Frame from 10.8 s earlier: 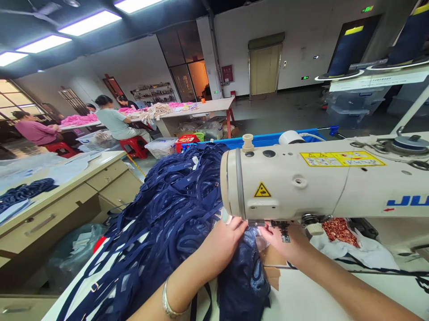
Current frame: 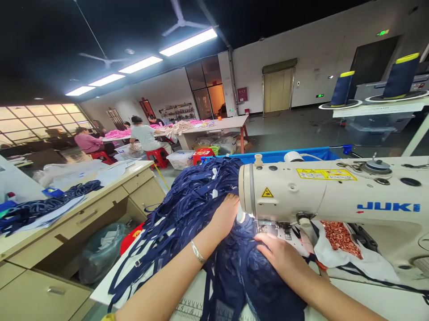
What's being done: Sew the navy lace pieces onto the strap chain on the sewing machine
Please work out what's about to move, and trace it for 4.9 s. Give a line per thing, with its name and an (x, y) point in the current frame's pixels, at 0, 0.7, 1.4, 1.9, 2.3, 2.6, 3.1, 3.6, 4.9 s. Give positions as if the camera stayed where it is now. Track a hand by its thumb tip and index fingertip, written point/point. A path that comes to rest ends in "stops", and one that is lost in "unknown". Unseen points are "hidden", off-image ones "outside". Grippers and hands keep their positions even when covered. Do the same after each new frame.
navy lace piece: (258, 267) (257, 264) (254, 264) (258, 265) (254, 265) (252, 264) stops
navy strap chain bundle: (191, 214) (197, 211) stops
left hand: (235, 207)/(246, 198) (249, 212)/(254, 203) (242, 229)/(253, 224) (248, 232)/(253, 228) (248, 234)/(260, 232) (248, 233)/(260, 231) (246, 234)/(261, 229) stops
right hand: (260, 246)/(253, 241) (267, 236)/(259, 232) (269, 238)/(261, 234) (269, 236)/(261, 233) (268, 241)/(261, 234) (266, 241)/(259, 235) stops

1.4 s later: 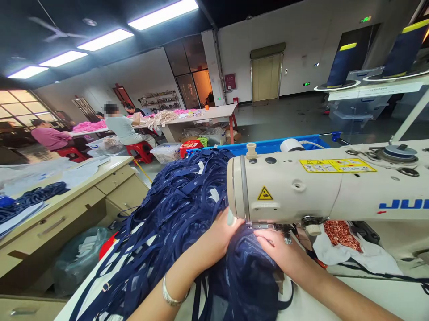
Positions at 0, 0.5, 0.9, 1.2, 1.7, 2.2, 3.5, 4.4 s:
left hand: (234, 231)/(246, 224) (241, 235)/(246, 229) (240, 237)/(254, 232) (240, 236)/(254, 231) (239, 236)/(255, 229) (238, 233)/(255, 227) stops

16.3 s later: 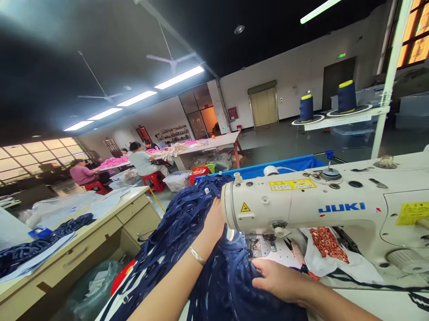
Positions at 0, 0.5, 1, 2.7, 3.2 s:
navy lace piece: (240, 276) (244, 274) (248, 279) (258, 277) (260, 280)
right hand: (259, 284)/(253, 278) (261, 273)/(252, 252) (259, 269)/(255, 267) unknown

